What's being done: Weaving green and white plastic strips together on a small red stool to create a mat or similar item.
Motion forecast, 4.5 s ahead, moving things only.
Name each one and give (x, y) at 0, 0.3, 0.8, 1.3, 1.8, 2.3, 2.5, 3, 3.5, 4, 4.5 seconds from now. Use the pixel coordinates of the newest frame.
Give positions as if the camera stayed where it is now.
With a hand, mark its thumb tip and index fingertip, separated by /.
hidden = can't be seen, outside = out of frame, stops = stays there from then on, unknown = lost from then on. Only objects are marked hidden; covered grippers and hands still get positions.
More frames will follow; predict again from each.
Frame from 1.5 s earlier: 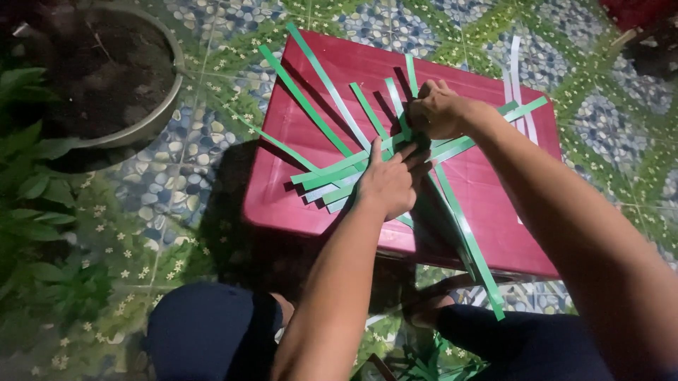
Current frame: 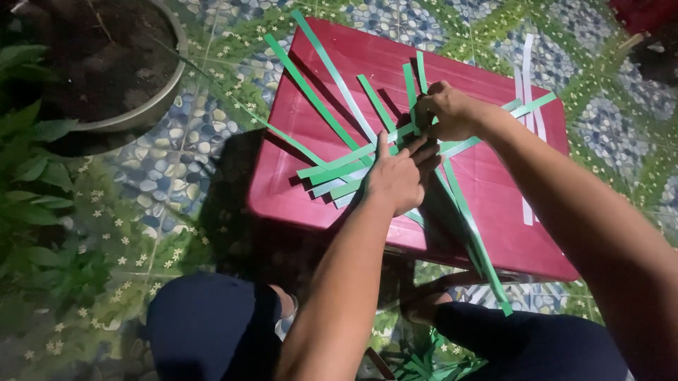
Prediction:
left hand: (417, 180)/(407, 187) (422, 179)/(412, 187) (423, 178)/(419, 175) (424, 175)/(442, 159) (426, 177)/(446, 154) (425, 176)/(444, 155) (427, 175)/(437, 159) (421, 177)/(428, 163) (415, 179)/(426, 157) stops
right hand: (423, 137)/(420, 124) (425, 135)/(417, 120) (430, 133)/(421, 106) (457, 162)/(456, 145) (453, 170)/(451, 153) (449, 170)/(440, 149) (446, 161)/(440, 146) (441, 154)/(446, 137) (433, 140)/(431, 130) (430, 138)/(423, 130) (431, 140)/(419, 132)

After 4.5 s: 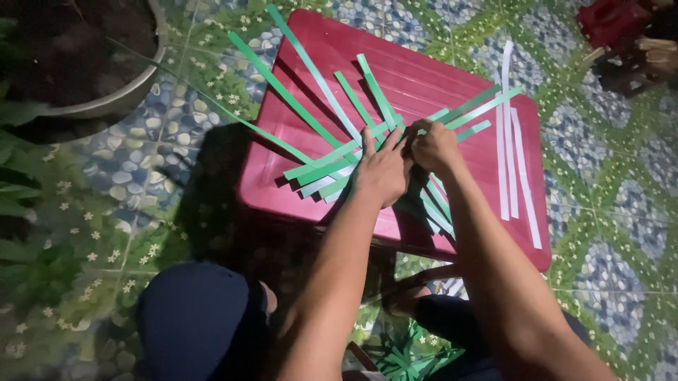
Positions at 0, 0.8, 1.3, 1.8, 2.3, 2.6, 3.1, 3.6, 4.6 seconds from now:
left hand: (396, 172)/(411, 155) (418, 141)/(422, 118) (320, 163)/(270, 135) (340, 172)/(304, 137) (333, 173)/(296, 146) (349, 178)/(319, 132) (381, 195)/(319, 132) (390, 191)/(333, 129) (323, 173)/(301, 140)
right hand: (416, 139)/(406, 131) (408, 148)/(410, 129) (409, 149)/(407, 131) (406, 153)/(408, 130) (404, 152)/(407, 130) (401, 155)/(406, 129) (405, 152)/(407, 129) (403, 149)/(406, 128) (334, 183)/(356, 155)

